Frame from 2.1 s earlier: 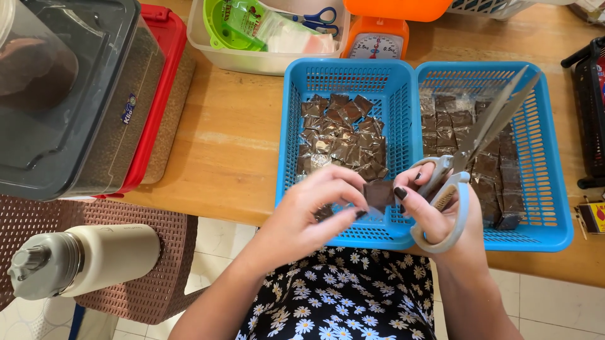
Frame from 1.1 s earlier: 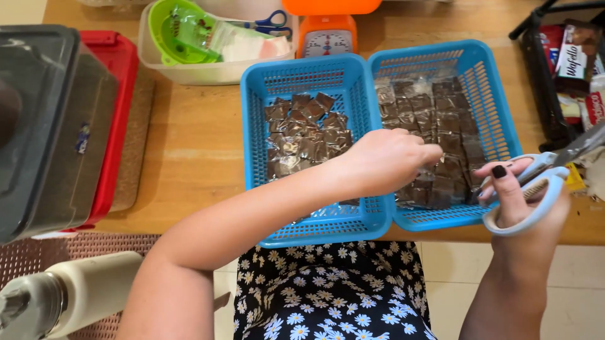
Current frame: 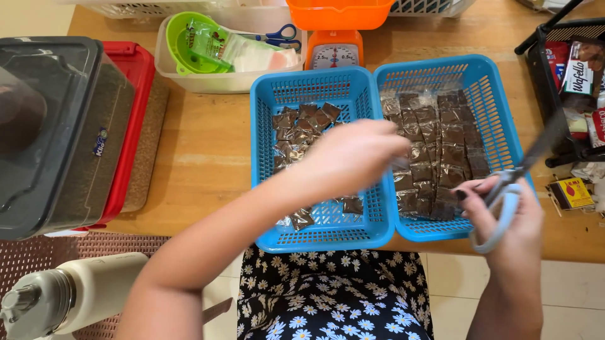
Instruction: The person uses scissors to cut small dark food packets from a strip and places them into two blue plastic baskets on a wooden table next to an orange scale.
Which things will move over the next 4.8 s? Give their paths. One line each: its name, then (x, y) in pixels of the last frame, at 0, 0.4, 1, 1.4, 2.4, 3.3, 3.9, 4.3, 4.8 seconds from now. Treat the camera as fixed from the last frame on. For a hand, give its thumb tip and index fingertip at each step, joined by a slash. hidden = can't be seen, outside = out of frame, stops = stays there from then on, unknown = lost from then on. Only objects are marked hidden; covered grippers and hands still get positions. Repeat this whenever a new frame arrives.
large scissors with pale blue handles: (515, 176) (402, 169) (404, 174) (540, 194) (545, 207) (466, 176) (442, 166) (409, 147) (404, 148)
blue plastic basket of loose packets: (321, 159) (321, 160) (316, 153) (411, 151) (425, 155) (349, 167) (330, 168) (318, 156) (317, 155)
small dark food packet: hidden (277, 195) (277, 195) (277, 195) (277, 195) (277, 195) (278, 174) (279, 158) (273, 160)
clear plastic wrapper scrap: (401, 161) (254, 161) hidden hidden hidden hidden hidden hidden hidden
left hand: (383, 157)/(395, 162) (248, 166)/(257, 163) (218, 149)/(223, 146) (267, 169)/(266, 151) (285, 179)/(280, 170) (279, 187)/(276, 167) (289, 170)/(292, 176) (260, 156)/(262, 156) (247, 157)/(254, 158)
right hand: (463, 191)/(482, 189) (379, 194)/(409, 183) (381, 191)/(392, 178) (489, 204)/(507, 184) (503, 209)/(519, 190) (423, 201)/(438, 185) (400, 196)/(413, 183) (380, 176)/(392, 169) (375, 177)/(391, 170)

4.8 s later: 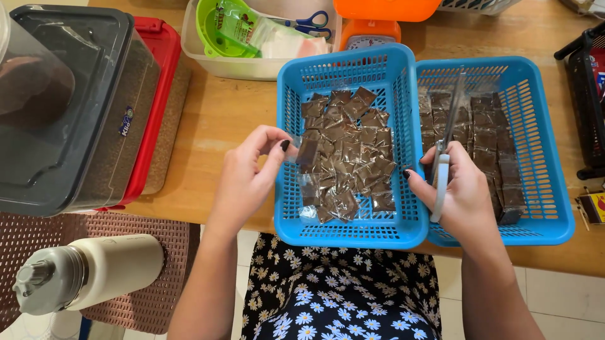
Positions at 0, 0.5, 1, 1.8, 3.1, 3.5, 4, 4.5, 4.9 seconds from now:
large scissors with pale blue handles: (443, 148) (444, 145) (443, 154) (413, 226) (392, 227) (388, 227) (390, 229) (386, 229) (383, 226)
small dark food packet: (306, 151) (333, 158) (386, 178) (346, 134) (367, 167) (376, 177) (380, 180) (381, 184) (384, 187)
left hand: (283, 146)/(289, 147) (308, 157)/(318, 150) (361, 190)/(367, 170) (336, 177)/(341, 152) (349, 206)/(361, 183) (355, 214)/(368, 192) (358, 218)/(370, 193) (360, 218)/(368, 188) (362, 221)/(372, 186)
right hand: (410, 176)/(427, 169) (413, 165)/(441, 158) (394, 183)/(410, 173) (438, 286)/(422, 260) (421, 281)/(413, 259) (423, 289)/(411, 260) (428, 295)/(414, 261) (421, 292)/(410, 263) (416, 283)/(404, 259)

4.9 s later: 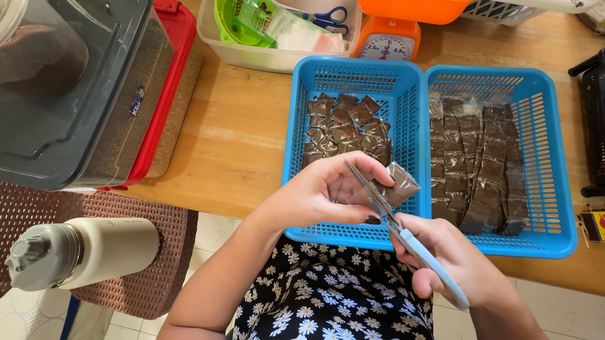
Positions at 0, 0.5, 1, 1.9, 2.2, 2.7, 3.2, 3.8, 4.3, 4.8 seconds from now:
large scissors with pale blue handles: (393, 225) (394, 217) (452, 204) (441, 205) (440, 206) (427, 173) (457, 153) (435, 154) (437, 152) (430, 215)
small dark food packet: hidden hidden hidden hidden hidden (393, 161) (402, 172) (398, 173) (394, 165) (374, 129)
left hand: (374, 217)/(386, 184) (378, 221)/(393, 187) (360, 148)/(397, 120) (312, 175)/(316, 178) (306, 172)/(311, 178) (370, 156)/(378, 161) (361, 164)/(370, 161) (361, 178)/(387, 170) (372, 184)/(389, 174) (347, 170)/(375, 137)
right hand: (427, 283)/(411, 260) (425, 268)/(410, 250) (473, 261)/(433, 230) (456, 261)/(427, 234) (454, 259)/(427, 235) (391, 199)/(401, 192) (406, 175)/(419, 171) (401, 183)/(412, 175) (397, 175)/(408, 166) (434, 260)/(435, 251)

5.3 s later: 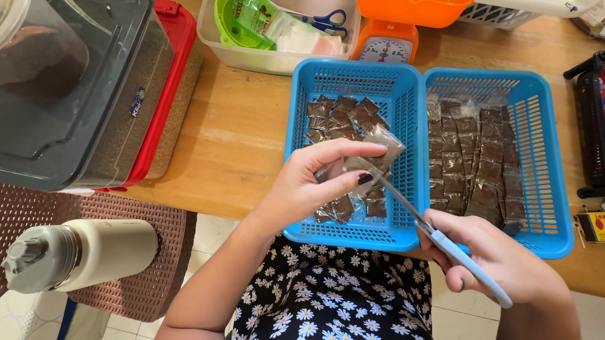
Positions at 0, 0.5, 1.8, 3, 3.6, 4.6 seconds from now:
large scissors with pale blue handles: (424, 226) (416, 222) (412, 226) (410, 227) (404, 228) (404, 232)
small dark food packet: (381, 148) (376, 157) (389, 163) (391, 169) (394, 178) (398, 184)
left hand: (363, 177)/(380, 153) (359, 176)/(376, 158) (370, 198)/(386, 167) (370, 203)/(389, 177) (368, 212)/(391, 186) (375, 219)/(391, 190)
right hand: (455, 281)/(436, 258) (440, 271)/(430, 253) (439, 275)/(429, 258) (441, 281)/(432, 259) (431, 287)/(427, 260) (431, 298)/(429, 263)

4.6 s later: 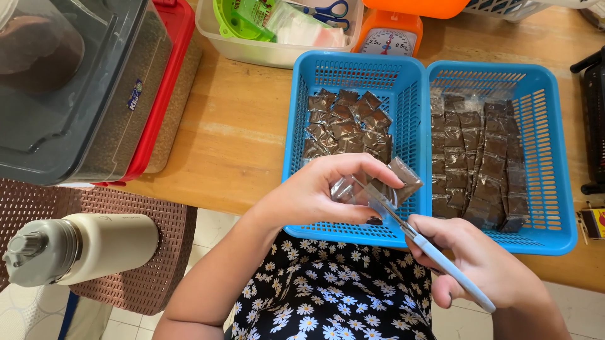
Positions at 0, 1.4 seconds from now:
right hand: (434, 295)/(431, 260) (435, 282)/(418, 256)

